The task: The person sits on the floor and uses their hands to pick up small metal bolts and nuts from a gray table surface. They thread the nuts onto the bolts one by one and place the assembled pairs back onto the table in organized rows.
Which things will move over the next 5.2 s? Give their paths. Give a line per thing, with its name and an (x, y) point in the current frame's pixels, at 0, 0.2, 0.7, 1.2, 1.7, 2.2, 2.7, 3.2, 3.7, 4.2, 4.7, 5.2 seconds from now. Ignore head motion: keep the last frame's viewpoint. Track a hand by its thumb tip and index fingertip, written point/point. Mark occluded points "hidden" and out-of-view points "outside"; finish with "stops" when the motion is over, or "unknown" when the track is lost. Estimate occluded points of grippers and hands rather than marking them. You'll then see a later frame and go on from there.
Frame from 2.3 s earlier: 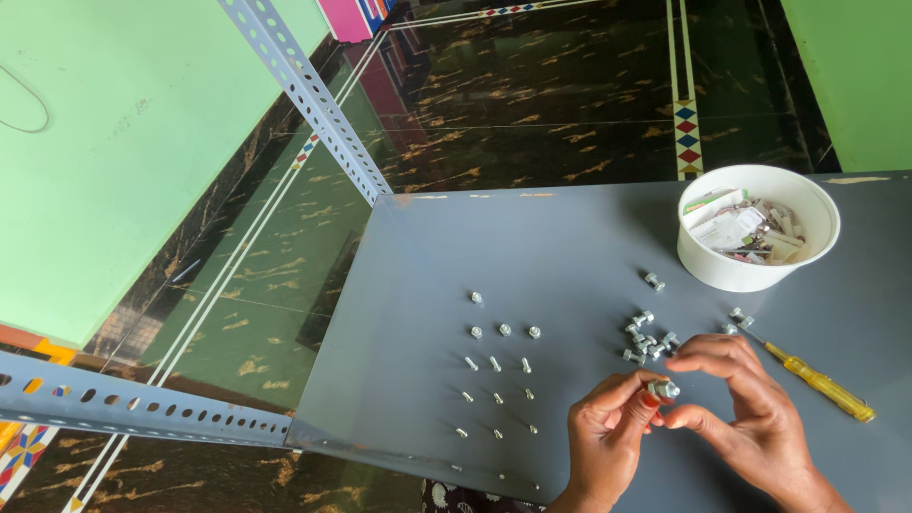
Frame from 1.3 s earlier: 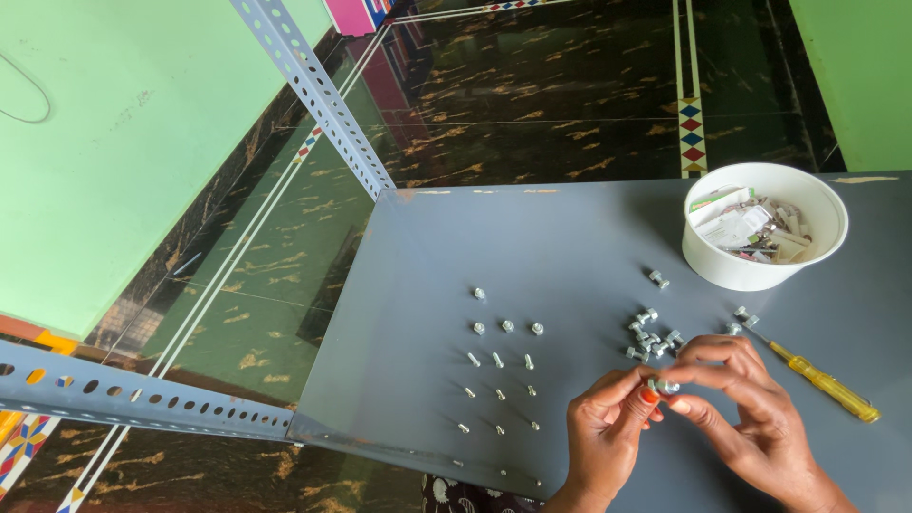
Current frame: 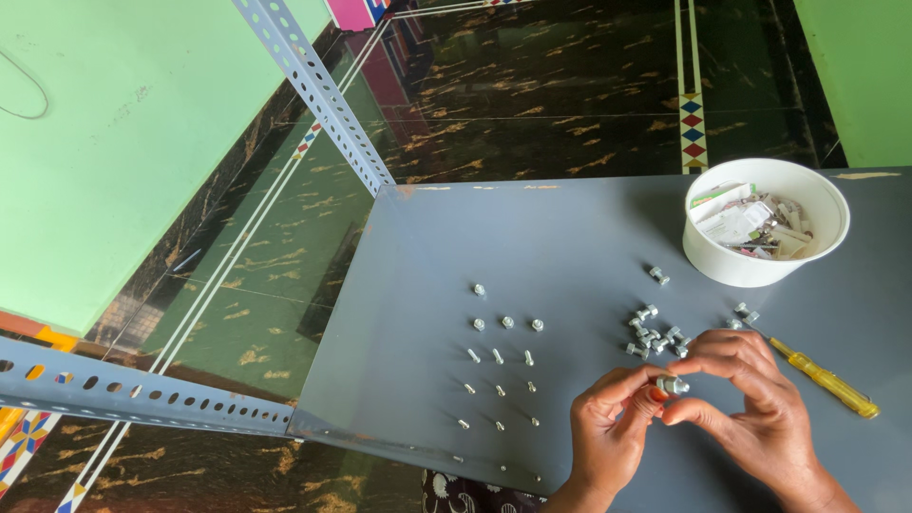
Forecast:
left hand: (659, 386)/(668, 370) (655, 383)/(662, 367) (650, 381)/(655, 365) (641, 383)/(654, 364) (645, 383)/(660, 368) (651, 381)/(654, 369) (650, 384)/(650, 367) (645, 383)/(646, 365) (638, 379)/(645, 364) (647, 379)/(647, 365) (642, 375)/(648, 368) (639, 373)/(647, 367)
right hand: (663, 415)/(678, 367) (666, 404)/(669, 369) (669, 398)/(677, 366) (664, 405)/(681, 360) (667, 396)/(672, 374) (668, 396)/(676, 365) (663, 402)/(674, 369) (665, 401)/(674, 367) (664, 399)/(674, 368) (660, 401)/(670, 369) stops

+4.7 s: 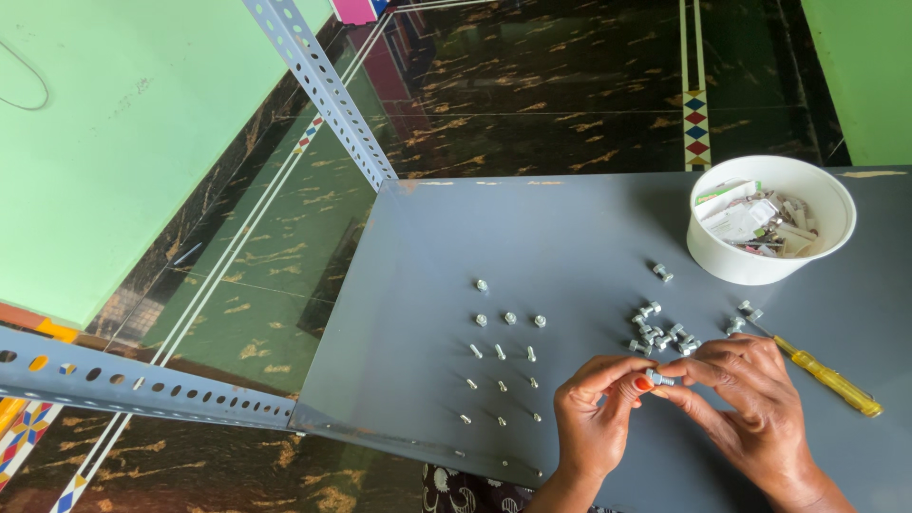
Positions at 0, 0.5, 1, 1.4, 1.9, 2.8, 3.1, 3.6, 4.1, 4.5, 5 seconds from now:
silver bolt with nut: (658, 378) (658, 376) (659, 373) (632, 357) (517, 283) (507, 286) stops
left hand: (645, 370)/(651, 364) (642, 369)/(650, 363) (646, 370)/(655, 357) (413, 373)/(436, 356) (302, 403)/(320, 383) (308, 403)/(324, 382) stops
right hand: (660, 399)/(672, 366) (660, 399)/(671, 365) (670, 389)/(684, 366) (654, 365)/(652, 346) (528, 282)/(523, 276) (515, 286)/(516, 281) (514, 288)/(515, 282) (529, 270)/(524, 265) (589, 306)/(580, 294) (543, 304)/(534, 285) (477, 290)/(473, 280)

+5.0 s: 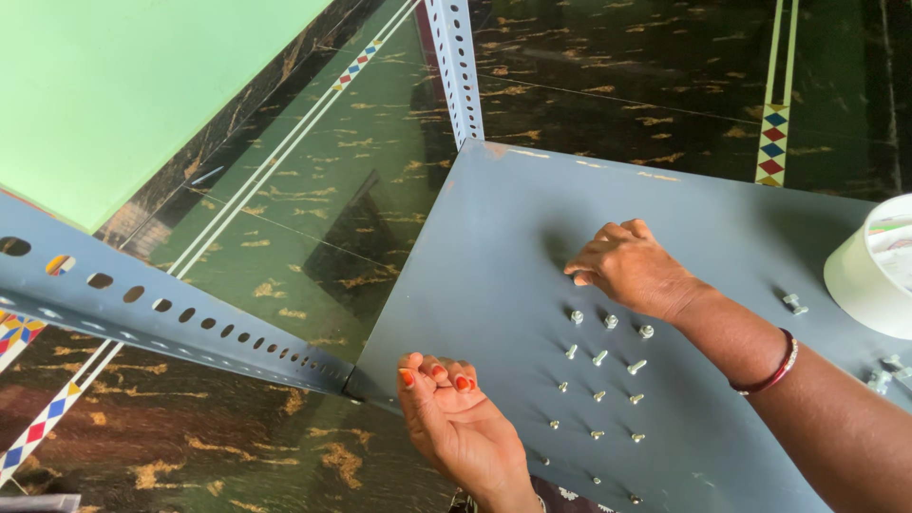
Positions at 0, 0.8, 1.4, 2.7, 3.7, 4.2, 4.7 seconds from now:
silver bolt with nut: (762, 384) (762, 384) (762, 384) (762, 384) (790, 392) (846, 427) (833, 424)
left hand: (408, 382)/(421, 360) (403, 383)/(423, 364) (405, 382)/(425, 366) (401, 384)/(423, 365) (598, 390)/(615, 380) (845, 423)/(854, 407) (812, 419)/(822, 408)
right hand: (579, 285)/(571, 271) (606, 277)/(600, 262) (623, 293)/(612, 276) (689, 290)/(678, 277) (790, 408)/(799, 380) (844, 445)/(865, 417) (840, 450)/(864, 420)

